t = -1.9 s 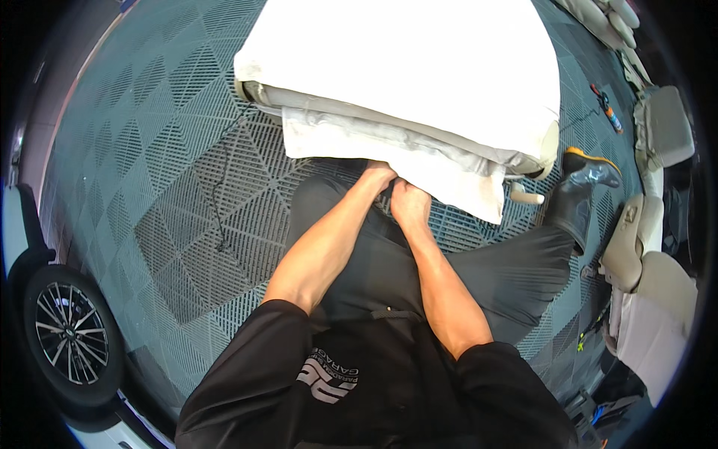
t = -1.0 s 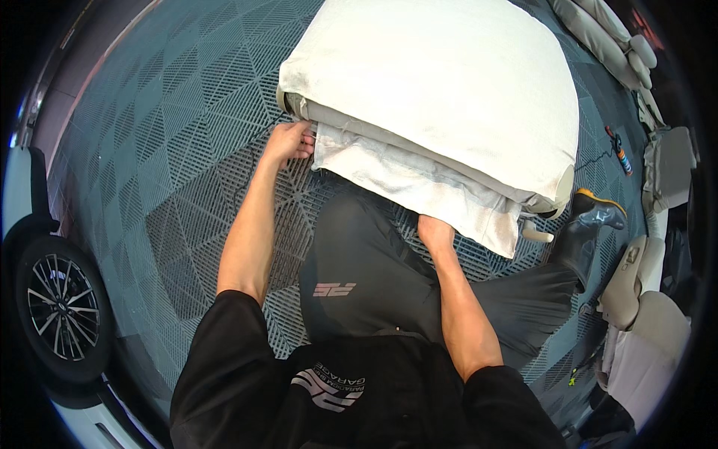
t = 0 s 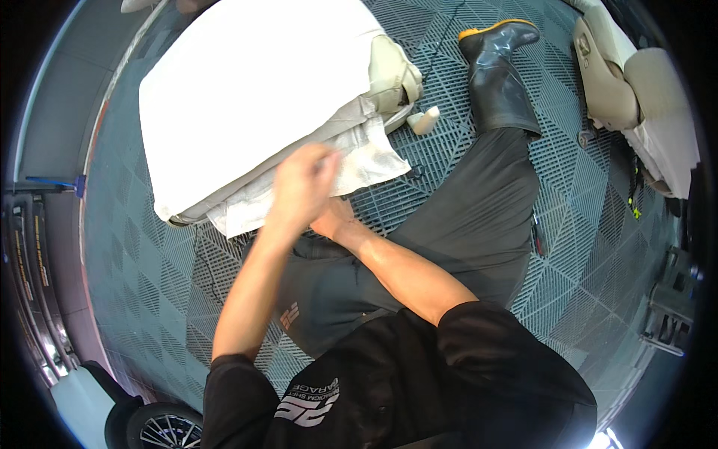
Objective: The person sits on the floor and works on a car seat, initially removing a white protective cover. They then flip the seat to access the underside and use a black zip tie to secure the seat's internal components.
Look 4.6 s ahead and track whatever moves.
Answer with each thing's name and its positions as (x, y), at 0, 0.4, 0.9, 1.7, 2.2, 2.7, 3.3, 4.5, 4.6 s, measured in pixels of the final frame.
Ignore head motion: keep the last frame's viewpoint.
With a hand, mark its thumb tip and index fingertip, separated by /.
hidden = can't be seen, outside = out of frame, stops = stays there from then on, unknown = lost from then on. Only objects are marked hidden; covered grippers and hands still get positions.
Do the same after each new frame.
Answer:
white fabric seat cover: (256, 90) (264, 83) (275, 93) (242, 116) (234, 124) (235, 134) (219, 146) (263, 213) (256, 228)
left hand: (332, 157)/(327, 157) (338, 187)/(329, 160) (404, 224)/(412, 211) (301, 170)/(299, 166) (306, 168)/(310, 158) (323, 170)/(311, 172) (311, 163)/(312, 157) (372, 193)/(379, 187) (368, 181)/(374, 176)
right hand: (306, 204)/(307, 193) (302, 206)/(304, 202) (303, 212)/(306, 204) (307, 210)/(314, 214) (306, 215)/(313, 218) (306, 212)/(316, 217) (303, 213)/(313, 217) (292, 168)/(312, 167) (290, 168)/(311, 170)

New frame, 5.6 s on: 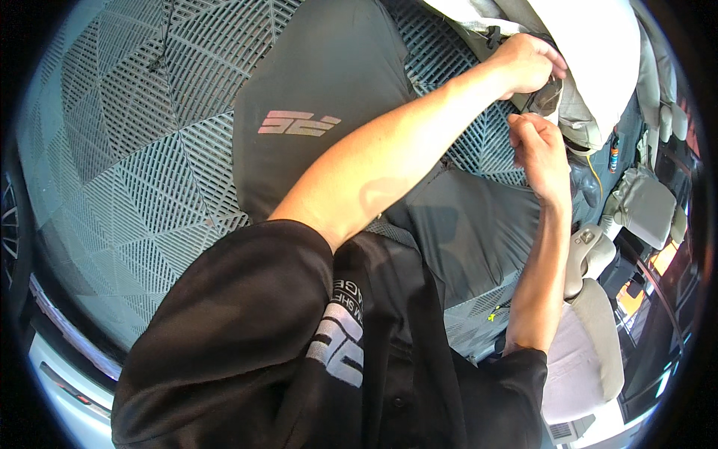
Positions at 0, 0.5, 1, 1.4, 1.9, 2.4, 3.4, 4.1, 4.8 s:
white fabric seat cover: (589, 51) (579, 37) (578, 29) (576, 21) (581, 26) (583, 27) (581, 40) stops
left hand: (548, 69)/(562, 70) (519, 105)/(522, 108) (531, 105)/(524, 98) (530, 106)/(530, 96) (523, 100)/(524, 95) (523, 101)/(524, 96) (519, 88)/(518, 82) (519, 91)/(525, 88) (512, 92)/(512, 92)
right hand: (516, 118)/(514, 142) (531, 119)/(527, 142) (535, 128)/(533, 155) (534, 127)/(529, 151) (557, 146)/(547, 142) (536, 98)/(534, 87) (531, 100)/(538, 95) (529, 89)/(529, 83) (526, 106)/(517, 89)

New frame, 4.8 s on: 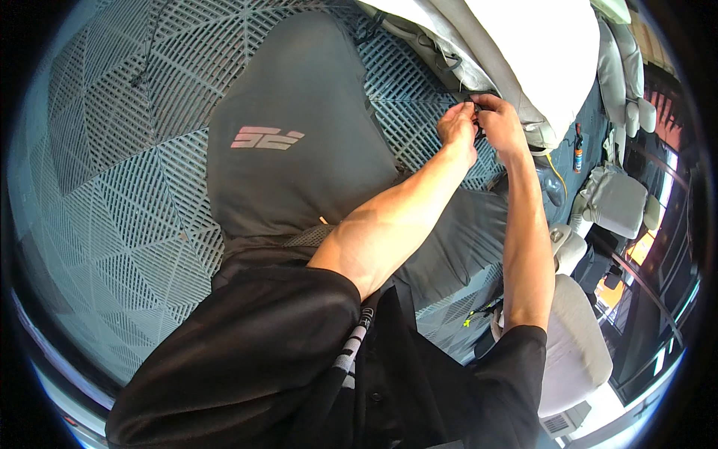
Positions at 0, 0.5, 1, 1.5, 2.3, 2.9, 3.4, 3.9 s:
white fabric seat cover: (538, 43) (540, 47) (535, 54) (525, 46) (533, 54) (522, 53) (502, 5) outside
left hand: (468, 102)/(468, 101) (465, 99)/(470, 101) (462, 97)/(470, 107) (460, 95)/(458, 96) (484, 95)/(485, 101) (478, 95)/(477, 97) (451, 117)/(442, 116) outside
right hand: (482, 113)/(473, 98) (479, 109)/(471, 98) (473, 105)/(474, 100) (474, 104)/(472, 97) (500, 144)/(498, 135) (496, 127)/(490, 126) (495, 158)/(491, 153) (482, 131)/(498, 123)

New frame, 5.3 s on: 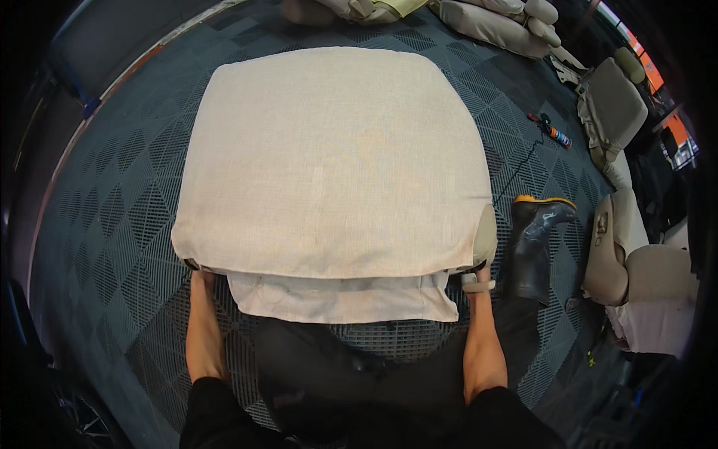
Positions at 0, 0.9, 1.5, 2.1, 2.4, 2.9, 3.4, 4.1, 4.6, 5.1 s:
beige folding car seat: (334, 174) (372, 179) (359, 123) (362, 112) (357, 104) (338, 78) (342, 83) (330, 67) (341, 67) (335, 75)
white fabric seat cover: (334, 166) (381, 98) (369, 21) (359, 5) (353, 3) outside outside outside outside outside
left hand: (195, 240)/(208, 234) (117, 233)/(135, 208) (110, 139)/(136, 146) (119, 111)/(136, 128) (120, 97)/(136, 119) (148, 36)/(142, 60) (153, 21)/(152, 20) (177, 3)/(174, 8) (135, 108)/(130, 92) unknown
right hand: (477, 249)/(468, 246) (602, 189)/(569, 198) (578, 142)/(562, 141) (580, 137)/(567, 132) (574, 123)/(564, 122) (540, 42)/(540, 51) (528, 16)/(530, 26) outside outside outside

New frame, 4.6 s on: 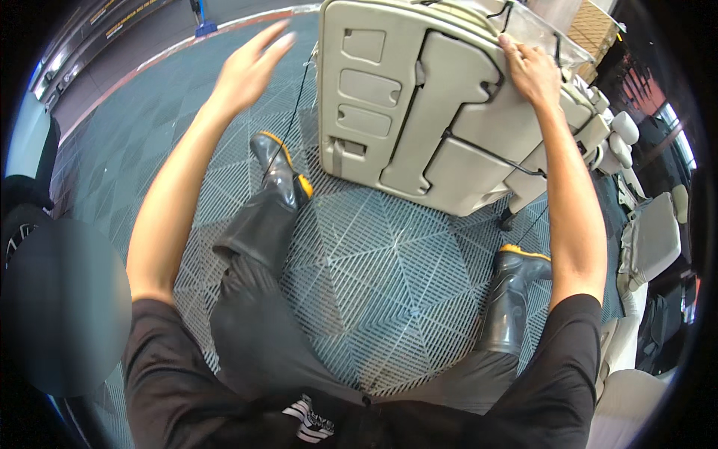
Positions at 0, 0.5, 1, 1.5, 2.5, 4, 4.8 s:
beige folding car seat: (443, 107) (426, 109) (423, 108) (447, 97) (474, 74) (424, 62) (414, 47)
white fabric seat cover: (533, 28) (508, 17) (555, 46) (538, 32) (495, 5) (460, 0) outside
right hand: (499, 41)/(514, 48) (512, 56)/(527, 57) (507, 59)/(520, 56) (487, 62)/(512, 63) (583, 68)/(613, 49) (546, 75)/(545, 73) (505, 41)/(516, 50)

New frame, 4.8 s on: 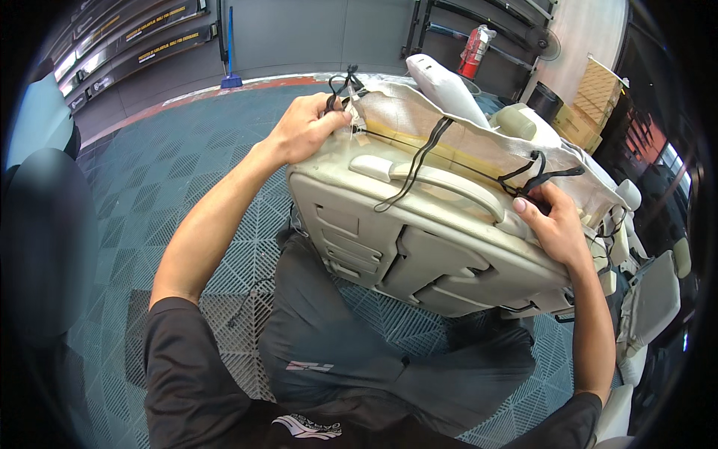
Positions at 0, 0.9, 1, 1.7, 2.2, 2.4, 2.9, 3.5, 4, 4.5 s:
beige folding car seat: (432, 208) (419, 210) (419, 210) (395, 208) (349, 198) (346, 196) (346, 201) (375, 209) (413, 209) (422, 236)
white fabric seat cover: (471, 144) (477, 134) (477, 135) (427, 100) (343, 129) (342, 130) (333, 144) (335, 127) (464, 129) (539, 173)
long thin black cord: (267, 281) (267, 281) (267, 281) hidden hidden hidden hidden hidden (265, 240) (181, 275)
left hand: (346, 117)/(337, 123) (333, 117)/(337, 116) (333, 117)/(337, 116) (327, 100)/(340, 121) (327, 151)/(339, 141) (331, 150)/(339, 142) (325, 163)/(327, 160) (319, 215)/(324, 186) (279, 224)/(281, 223) (138, 301)/(145, 298)
right hand: (518, 202)/(529, 198) (465, 198)/(478, 180) (465, 196)/(478, 177) (368, 127)/(370, 122) (340, 112)/(357, 124) (330, 115)/(352, 123) (331, 126)/(343, 108) (365, 137)/(375, 126) (432, 175)/(457, 148) (438, 144)/(454, 145)

